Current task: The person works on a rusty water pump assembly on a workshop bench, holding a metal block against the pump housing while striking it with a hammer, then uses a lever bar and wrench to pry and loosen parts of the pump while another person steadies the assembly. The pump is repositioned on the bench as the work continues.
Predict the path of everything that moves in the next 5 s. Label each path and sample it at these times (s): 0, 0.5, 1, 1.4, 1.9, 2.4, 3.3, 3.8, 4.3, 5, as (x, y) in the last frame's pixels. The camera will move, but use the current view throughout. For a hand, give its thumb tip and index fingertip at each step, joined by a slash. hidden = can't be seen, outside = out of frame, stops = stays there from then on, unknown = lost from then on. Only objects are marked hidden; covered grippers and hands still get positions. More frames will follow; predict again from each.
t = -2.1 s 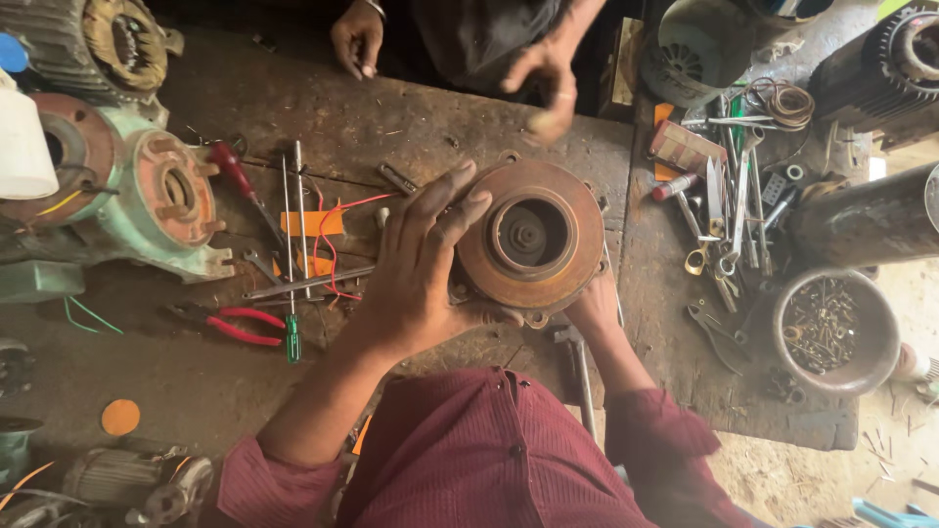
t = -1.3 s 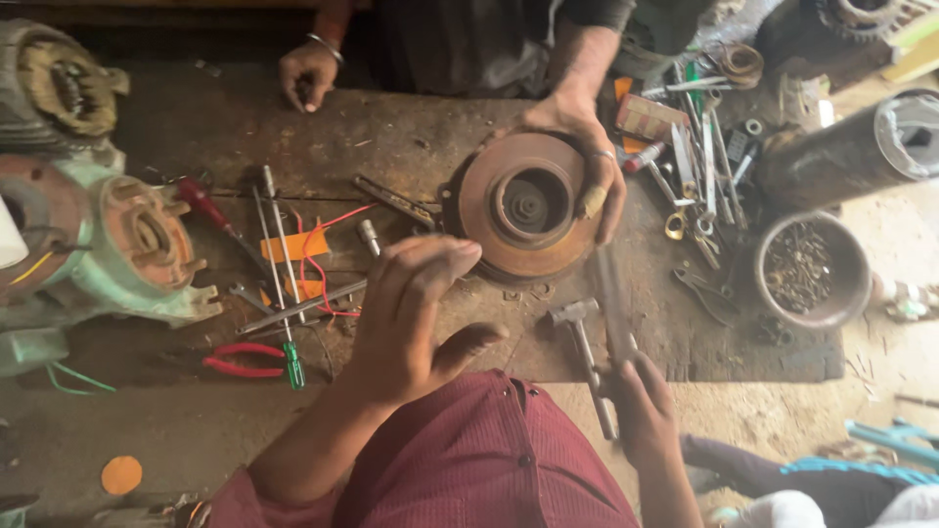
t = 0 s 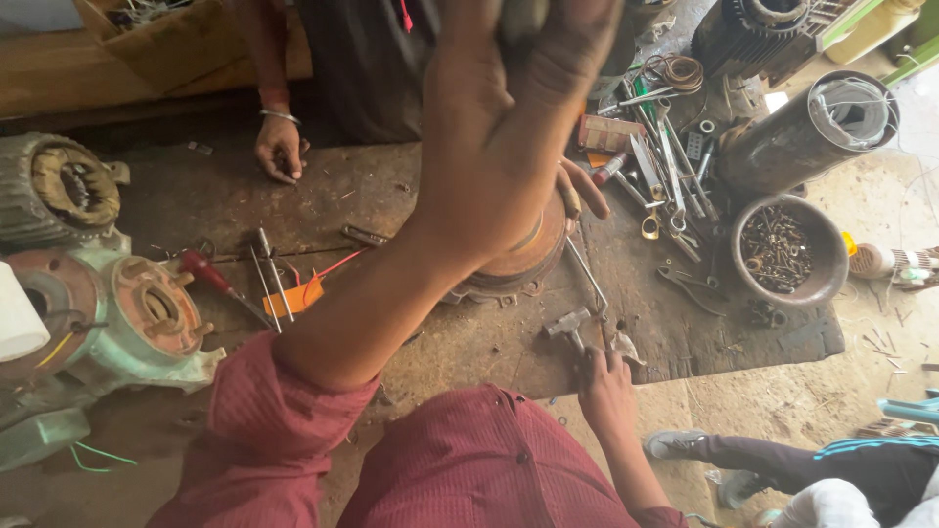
steel hammer: (578, 343) (581, 335) (700, 319) (729, 276) (650, 259) (709, 277) (583, 283) (715, 305) (718, 325) (764, 337)
flat steel lever bar: (521, 22) (552, 28) (580, 96) (597, 140) (585, 141) (552, 149) (538, 104) (523, 157) (525, 138) (503, 87)
left hand: (585, 12)/outside (581, 45)/(582, 27) (655, 90)/(611, 129) (705, 131)/(627, 157) (660, 97)/(619, 136) (644, 124)/(593, 165) (626, 87)/(581, 106) (596, 158)/(543, 186) (589, 168)/(594, 138) (583, 53)/(548, 79)
right hand: (581, 370)/(589, 350) (588, 357)/(590, 342) (696, 338)/(689, 307) (736, 296)/(678, 311) (666, 269)/(657, 260) (698, 303)/(677, 284) (586, 320)/(571, 314) (689, 332)/(679, 307) (691, 358)/(685, 336) (732, 369)/(724, 337)

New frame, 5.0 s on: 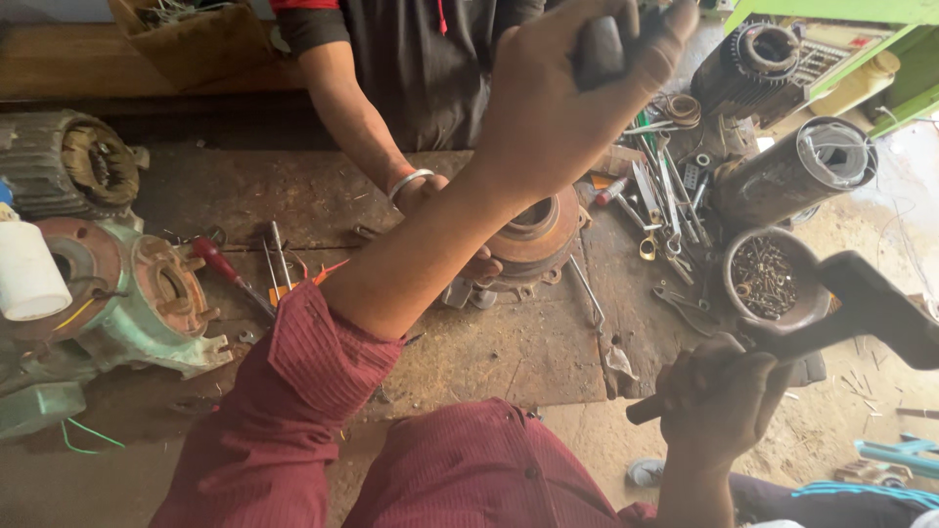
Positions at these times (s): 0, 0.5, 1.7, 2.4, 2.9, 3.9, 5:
steel hammer: (800, 340) (778, 330) (847, 303) (802, 302) (737, 334) (752, 328) (755, 321)
flat steel lever bar: (599, 56) (612, 85) (641, 119) (521, 110) (522, 115) (645, 102) (664, 146)
left hand: (694, 21)/(641, 53) (693, 62)/(646, 104) (724, 98)/(681, 100) (602, 72)/(552, 112) (619, 72)/(552, 141) (717, 76)/(670, 98) (742, 130)/(693, 159)
right hand: (766, 371)/(758, 340) (742, 363)/(729, 333) (801, 340)/(785, 325) (776, 321)/(758, 324) (721, 355)/(707, 341) (737, 360)/(725, 342) (750, 344)/(730, 319)

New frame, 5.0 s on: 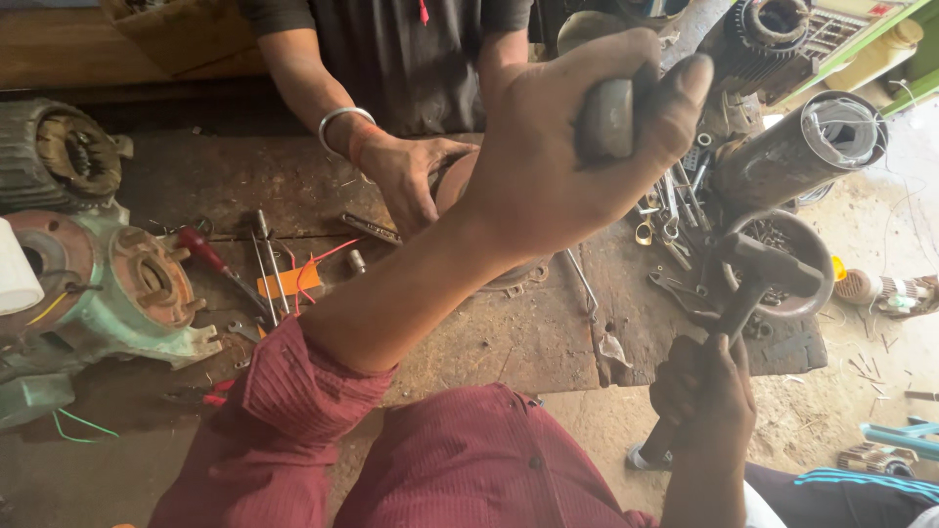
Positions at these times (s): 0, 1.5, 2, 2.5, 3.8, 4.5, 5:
steel hammer: (737, 315) (690, 304) (681, 310) (704, 304) (874, 380) (732, 297) (700, 319)
flat steel lever bar: (606, 122) (425, 84) (498, 72) (570, 49) (552, 82) (441, 148) (540, 115)
left hand: (694, 100)/(639, 136) (518, 30)/(485, 98) (579, 44)/(555, 81) (624, 13)/(600, 39) (620, 40)/(588, 81) (549, 105)/(515, 146) (603, 75)/(564, 112)
right hand: (730, 341)/(710, 313) (670, 335)/(661, 312) (656, 338)/(646, 312) (678, 342)/(673, 331) (893, 318)/(860, 283) (721, 353)/(689, 324) (692, 360)/(663, 338)

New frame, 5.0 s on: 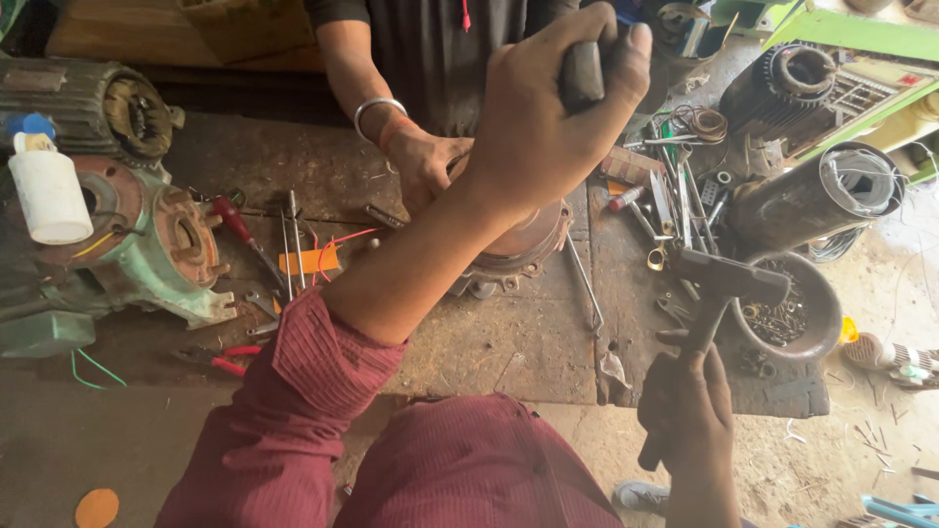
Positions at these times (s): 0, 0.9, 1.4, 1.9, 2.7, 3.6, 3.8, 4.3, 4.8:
steel hammer: (706, 323) (750, 308) (679, 312) (691, 304) (695, 284) (765, 259) (839, 269) (702, 245) (874, 327)
flat steel lever bar: (582, 76) (456, 146) hidden hidden (530, 35) (603, 53) (552, 59) stops
left hand: (645, 41)/(604, 77) (509, 109)/(491, 84) unknown
right hand: (693, 360)/(667, 339) (728, 326)/(706, 327) (661, 339)/(651, 334) (671, 323)/(659, 314) (677, 304)/(660, 289) (761, 294)/(741, 278) (853, 231)/(825, 201) (687, 292)/(668, 270) (832, 278)/(821, 253)

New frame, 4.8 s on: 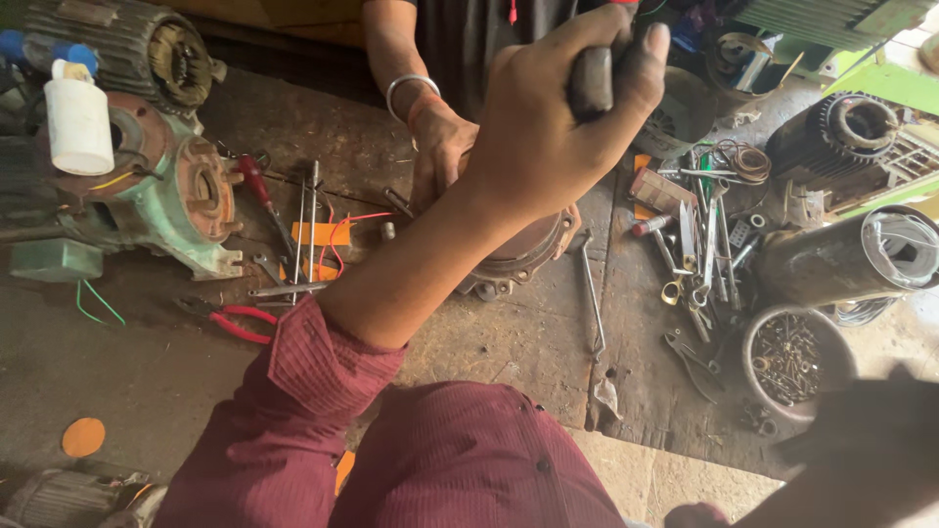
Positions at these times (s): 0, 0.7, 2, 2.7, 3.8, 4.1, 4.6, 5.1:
steel hammer: (888, 411) (711, 305) (690, 351) (684, 351) (774, 278) (730, 307) (903, 352) (792, 305)
flat steel lever bar: (591, 82) (398, 140) (621, 57) (642, 34) (608, 44) (612, 55) (621, 84) (454, 109)
left hand: (663, 45)/(627, 64) (507, 91)/(469, 163) (741, 13)/(683, 67) outside/(693, 29) outside/(623, 52) (693, 0)/(635, 65) (704, 26)/(643, 79) (581, 38)/(517, 122)
right hand: (851, 351)/(844, 322) (696, 331)/(671, 315) (671, 381)/(652, 357) (668, 380)/(653, 354) (734, 320)/(715, 300) (714, 350)/(695, 329) outside/(903, 283) (766, 332)/(747, 321)

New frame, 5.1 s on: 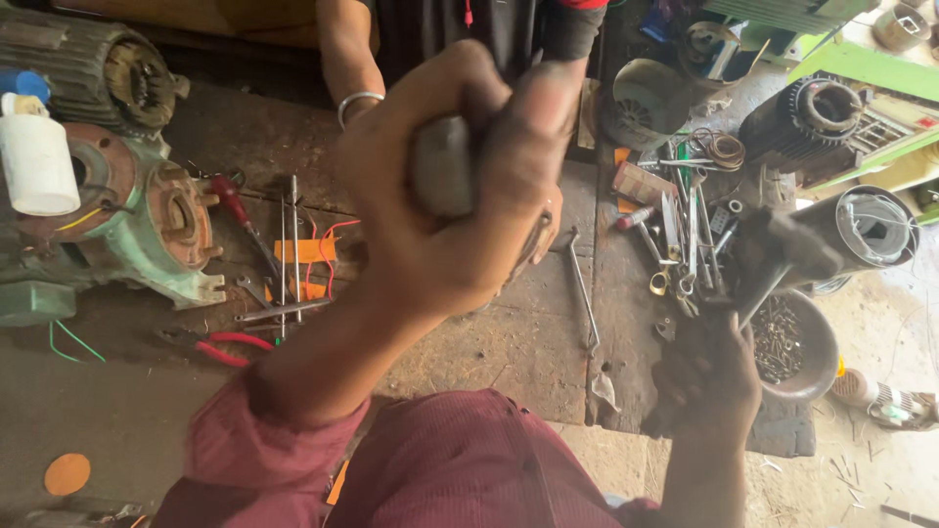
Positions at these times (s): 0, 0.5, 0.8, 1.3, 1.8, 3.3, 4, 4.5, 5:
steel hammer: (756, 293) (700, 319) (704, 312) (725, 303) (765, 304) (801, 325) (665, 270) (701, 337) (677, 363)
flat steel lever bar: (443, 167) (461, 157) (600, 131) (723, 86) (754, 120) (605, 87) (577, 100) (458, 179) (492, 169)
left hand: (551, 106)/(500, 172) (565, 88)/(499, 168) (733, 61)/(647, 140) (851, 41)/(752, 98) (857, 70)/(774, 113) (702, 44)/(645, 101) (680, 43)/(610, 120) (559, 112)/(499, 197) (601, 120)/(531, 196)
right hand: (734, 320)/(717, 310) (681, 352)/(666, 331) (687, 341)/(670, 323) (711, 329)/(690, 313) (758, 329)/(738, 313) (778, 353)/(762, 330) (658, 315)/(644, 304) (690, 357)/(682, 348) (663, 385)/(648, 366)

